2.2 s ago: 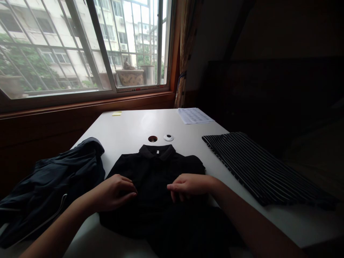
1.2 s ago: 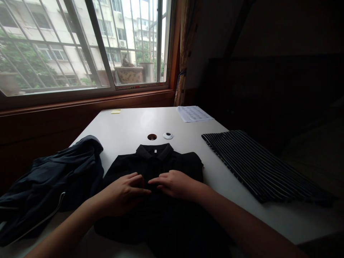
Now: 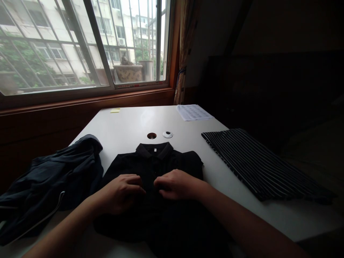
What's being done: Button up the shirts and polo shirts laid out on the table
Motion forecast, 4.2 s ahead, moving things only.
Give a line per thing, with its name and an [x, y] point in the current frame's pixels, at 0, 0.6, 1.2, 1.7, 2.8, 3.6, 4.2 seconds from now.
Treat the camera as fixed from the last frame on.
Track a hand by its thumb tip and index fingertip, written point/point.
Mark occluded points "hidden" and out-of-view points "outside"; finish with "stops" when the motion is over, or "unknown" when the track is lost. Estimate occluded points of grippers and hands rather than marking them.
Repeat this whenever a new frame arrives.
left hand: [133, 197]/[146, 197] [140, 192]/[153, 187] [139, 188]/[147, 188] [145, 190]/[154, 180] [141, 187]/[146, 181] stops
right hand: [163, 192]/[156, 188] [164, 193]/[159, 190] [162, 185]/[158, 184] [160, 184]/[158, 185] [162, 182]/[160, 181] stops

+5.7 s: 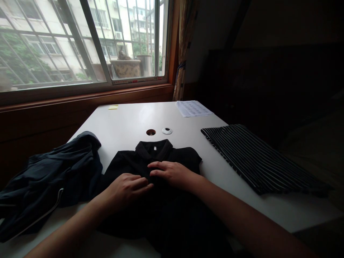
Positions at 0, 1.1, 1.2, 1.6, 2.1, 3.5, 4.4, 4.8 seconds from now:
left hand: [145, 190]/[152, 186] [143, 180]/[151, 175] [143, 180]/[149, 176] [141, 180]/[143, 180] [142, 184]/[145, 185] [141, 187]/[142, 190] [140, 185]/[144, 186] [136, 174]/[140, 172]
right hand: [160, 176]/[150, 176] [161, 174]/[159, 174] [162, 174]/[159, 174] [163, 169]/[160, 172] [165, 171]/[161, 174] [168, 166]/[163, 166] stops

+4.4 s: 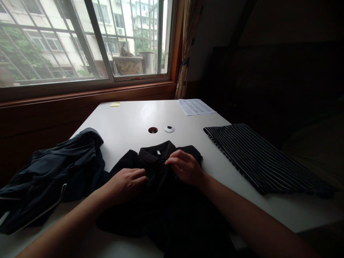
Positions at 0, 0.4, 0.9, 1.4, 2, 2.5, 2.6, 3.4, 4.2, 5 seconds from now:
left hand: [143, 183]/[146, 183] [139, 171]/[143, 169] [137, 170]/[141, 167] [140, 173]/[144, 171] [142, 182]/[147, 182] [140, 185]/[151, 182] [140, 185]/[151, 182] [140, 185]/[152, 181] [143, 178]/[152, 173] [148, 183]/[153, 177]
right hand: [171, 164]/[166, 165] [170, 164]/[165, 164] [168, 167]/[161, 166] [166, 176]/[156, 176] [169, 163]/[161, 159] [165, 167]/[159, 163] [165, 166]/[160, 164] [165, 168]/[164, 167] [165, 169]/[164, 169] [165, 176]/[160, 177]

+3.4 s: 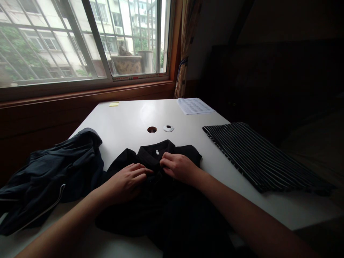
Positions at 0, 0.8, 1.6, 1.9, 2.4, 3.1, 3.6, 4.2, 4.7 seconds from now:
left hand: [139, 185]/[151, 181] [142, 178]/[150, 173] [146, 182]/[152, 176] [147, 184]/[150, 180] [144, 185]/[148, 182] [140, 181]/[144, 177] [139, 179]/[142, 174] [140, 178]/[143, 169] [140, 177]/[146, 169]
right hand: [164, 168]/[163, 167] [164, 168]/[163, 168] [164, 175]/[159, 176] [163, 179]/[159, 181] [167, 173]/[162, 174] [173, 161]/[169, 160] [173, 159]/[169, 158] stops

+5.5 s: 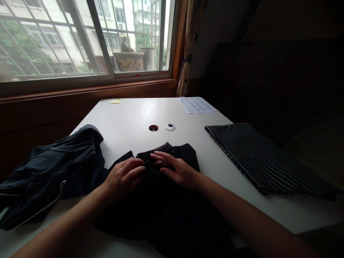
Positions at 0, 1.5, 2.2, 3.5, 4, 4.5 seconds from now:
black polo shirt: [159, 201] [149, 187] [153, 190] hidden [30, 166] [31, 169]
left hand: [142, 175]/[146, 168] [96, 143]/[97, 140] [132, 170]/[147, 160] unknown
right hand: [163, 171]/[155, 153] [173, 162]/[172, 155] [171, 186]/[163, 177] [173, 156]/[170, 156] [172, 160]/[169, 161] [193, 138]/[190, 137]

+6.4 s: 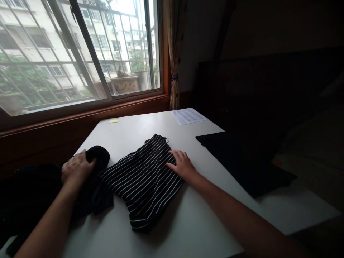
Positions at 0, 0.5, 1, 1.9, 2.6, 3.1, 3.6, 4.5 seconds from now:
black polo shirt: [40, 193] [49, 190] stops
black shirt with white stripes: [147, 179] [146, 182] [171, 193] [167, 193] [158, 164] [157, 167] [160, 171] [155, 188]
left hand: [95, 157]/[85, 150] [114, 168]/[117, 162] [153, 202]/[162, 198] [146, 188]/[150, 184] [114, 168]/[118, 169] [129, 180]/[132, 186] [118, 175]/[128, 162] [98, 162]/[102, 157]
right hand: [168, 163]/[169, 152] [168, 163]/[163, 159] [172, 159]/[167, 147] [184, 163]/[186, 159] unknown

